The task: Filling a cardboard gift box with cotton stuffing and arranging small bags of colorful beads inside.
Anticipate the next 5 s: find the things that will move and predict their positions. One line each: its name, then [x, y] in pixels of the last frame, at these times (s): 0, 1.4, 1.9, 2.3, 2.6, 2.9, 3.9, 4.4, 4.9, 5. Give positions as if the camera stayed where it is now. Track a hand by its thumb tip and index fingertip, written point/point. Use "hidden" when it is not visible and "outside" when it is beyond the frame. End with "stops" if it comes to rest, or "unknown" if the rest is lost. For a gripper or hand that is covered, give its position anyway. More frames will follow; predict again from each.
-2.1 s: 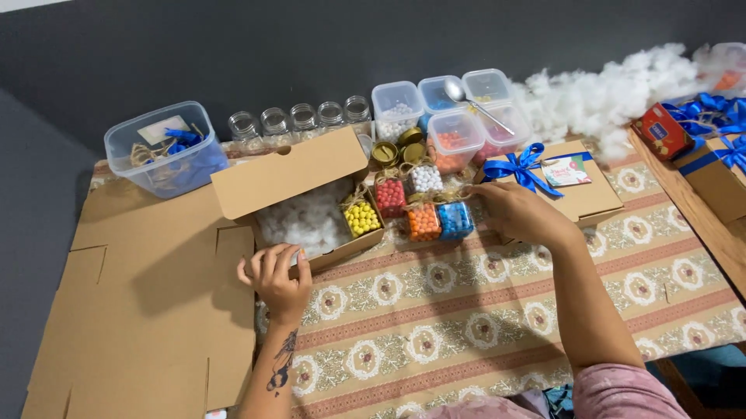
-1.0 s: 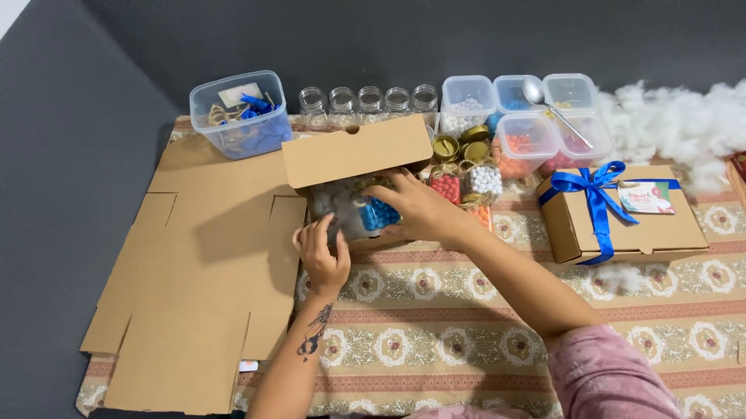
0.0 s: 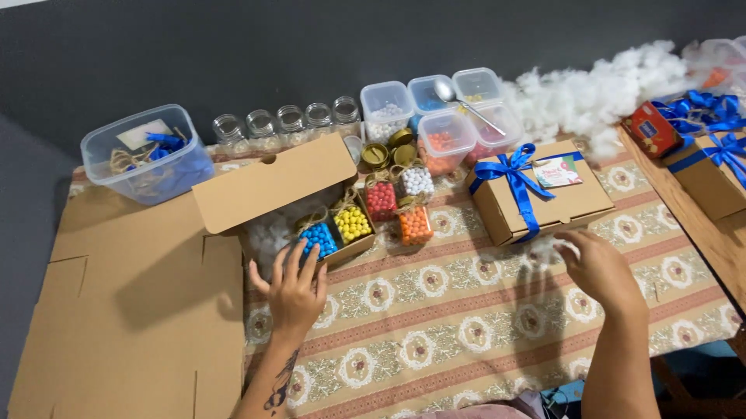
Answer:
jar of orange beads: [414, 223] [414, 223] [414, 223] [414, 223] [414, 223] [414, 223] [411, 228] [255, 242] [262, 257] [261, 254]
tuft of white cotton: [545, 249] [332, 235] stops
left hand: [324, 266]/[318, 248] [332, 268]/[324, 246] [351, 272]/[340, 245] [322, 266]/[304, 247] [328, 266]/[319, 250] [330, 266]/[322, 248] [242, 265]/[227, 254] [207, 277]/[220, 257] [255, 268]/[268, 271] [275, 265]/[277, 268]
right hand: [561, 248]/[557, 237] [336, 235]/[331, 234] [352, 233]/[349, 244] [341, 245]/[344, 239] [354, 231]/[347, 226] [411, 216]/[401, 206] [425, 252]/[399, 201] [276, 258]/[246, 245] [261, 276]/[240, 244] [269, 262]/[242, 231]

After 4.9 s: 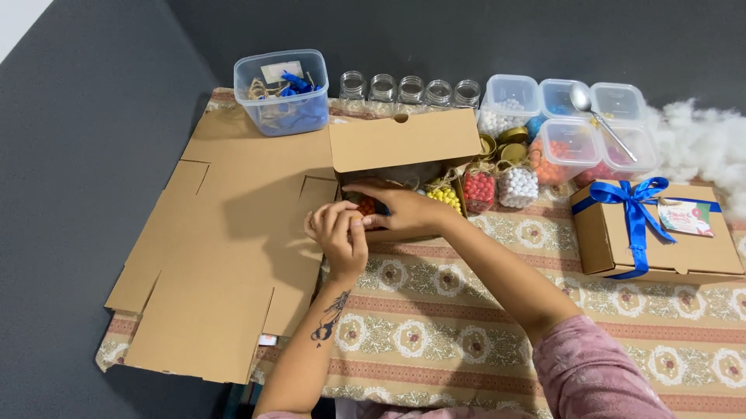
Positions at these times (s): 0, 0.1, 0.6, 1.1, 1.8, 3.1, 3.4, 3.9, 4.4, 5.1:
jar of orange beads: [365, 206] [366, 203] [379, 211] [384, 209] [387, 212] [376, 217] [370, 204] [371, 210] [373, 210] [377, 222]
tuft of white cotton: hidden hidden hidden hidden [659, 127] [384, 201] [383, 204] [383, 209] [383, 213] [399, 219]
left hand: [355, 214]/[362, 222] [373, 217]/[370, 221] [384, 218]/[378, 210] [376, 217]/[374, 206] [380, 223]/[374, 209] [363, 218]/[364, 201] [385, 220]/[383, 218] [397, 224]/[386, 227] [374, 221]/[372, 213] [351, 215]/[329, 200]
right hand: [362, 222]/[348, 188] [372, 212]/[355, 176] [565, 194]/[555, 172] outside [679, 131]/[654, 118] [396, 218]/[388, 219] [394, 227]/[395, 224] [400, 213]/[389, 204] [402, 207]/[385, 195] [509, 179]/[493, 178]

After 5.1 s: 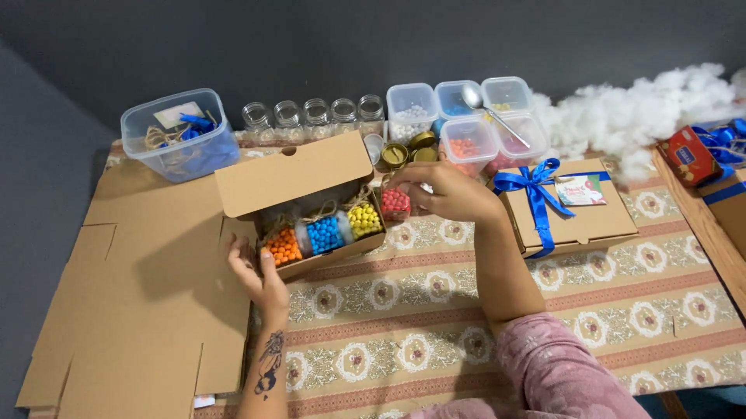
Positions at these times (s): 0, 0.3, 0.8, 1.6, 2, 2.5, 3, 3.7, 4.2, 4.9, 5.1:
open cardboard gift box: [308, 214] [309, 213] [326, 223] [324, 226] [322, 225] [326, 223] [324, 222] [313, 211] [318, 207] stops
jar of white beads: [434, 186] [434, 186] [434, 186] [432, 194] [436, 231] [442, 244] [443, 243] [288, 201] [282, 214] stops
left hand: [266, 250]/[242, 239] [268, 248]/[245, 229] [277, 254]/[256, 229] [278, 259]/[258, 236] [275, 258]/[259, 239] [266, 260]/[259, 245] [279, 262]/[266, 225] [274, 257]/[255, 217] [264, 247]/[269, 218] [264, 254]/[279, 220] [268, 254]/[279, 219]
right hand: [399, 190]/[387, 191] [401, 224]/[391, 207] [393, 252]/[391, 215] [427, 212]/[429, 183] [420, 256]/[418, 204] [464, 271]/[425, 224] [448, 266]/[438, 228] [302, 219]/[280, 179] [291, 221]/[290, 209] [439, 187]/[417, 183] [415, 213]/[390, 184]

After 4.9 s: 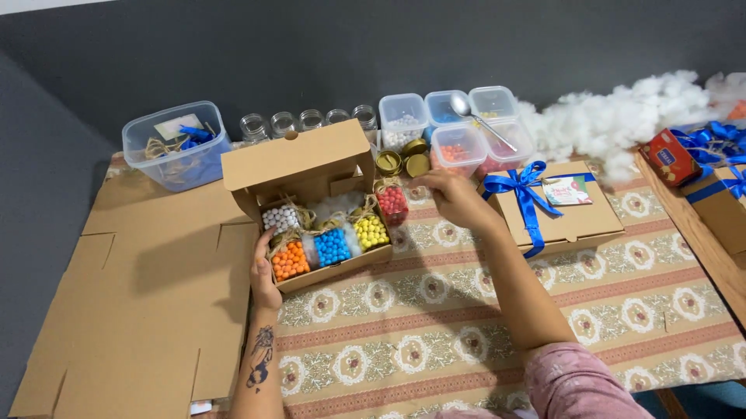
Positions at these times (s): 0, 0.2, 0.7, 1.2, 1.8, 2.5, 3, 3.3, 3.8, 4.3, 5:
jar of red beads: [392, 204] [392, 206] [406, 206] [426, 205] [334, 190] [349, 198] [354, 193] stops
right hand: [431, 191]/[409, 187] [409, 217]/[383, 190] [398, 224]/[400, 180] [425, 225]/[421, 186] [344, 208]/[325, 172] [368, 214]/[356, 201] [559, 92]/[548, 84] [546, 115]/[536, 95] [525, 126]/[528, 118] [546, 119]/[535, 116] [539, 131]/[543, 127]

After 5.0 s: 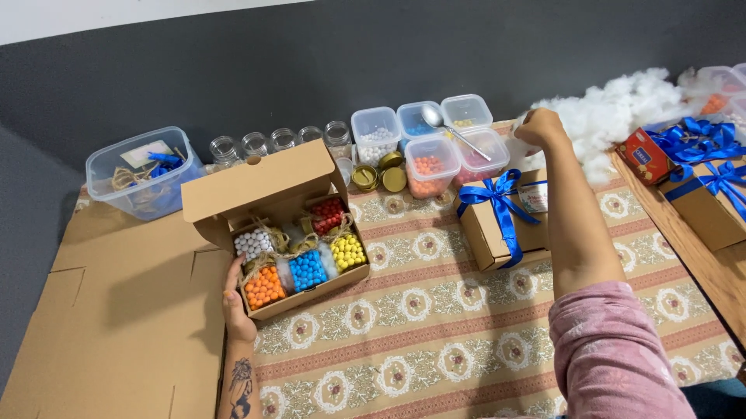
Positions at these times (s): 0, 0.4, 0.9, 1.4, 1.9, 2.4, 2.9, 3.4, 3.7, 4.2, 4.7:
tuft of white cotton: hidden [524, 149] [529, 157] [533, 164] [540, 159] [592, 83] [367, 214] [313, 224] [291, 228] hidden hidden
right hand: [513, 138]/[518, 133] [513, 148]/[526, 147] [533, 172]/[511, 174] [538, 174]/[542, 171] [549, 180]/[535, 153] [602, 99]/[568, 84] [385, 220]/[351, 205] [279, 206]/[273, 201] [286, 221]/[282, 217] [299, 228]/[299, 229] [304, 229]/[296, 226]

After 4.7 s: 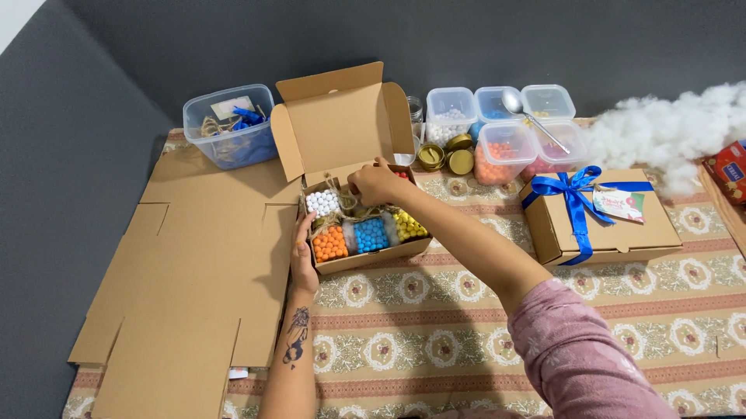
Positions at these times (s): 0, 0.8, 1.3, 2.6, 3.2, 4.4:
open cardboard gift box: [356, 190] [356, 189] [361, 196] [366, 201] [352, 201] [448, 207]
left hand: [300, 240]/[314, 208] [302, 240]/[311, 209] [330, 242]/[320, 215] [288, 226]/[246, 208] [297, 203]/[300, 196] [412, 188]/[392, 181]
right hand: [365, 199]/[358, 196] [408, 129]/[409, 127] [431, 159]/[429, 158] [440, 168]/[434, 160] [413, 179]/[417, 153] [518, 198]/[509, 177]

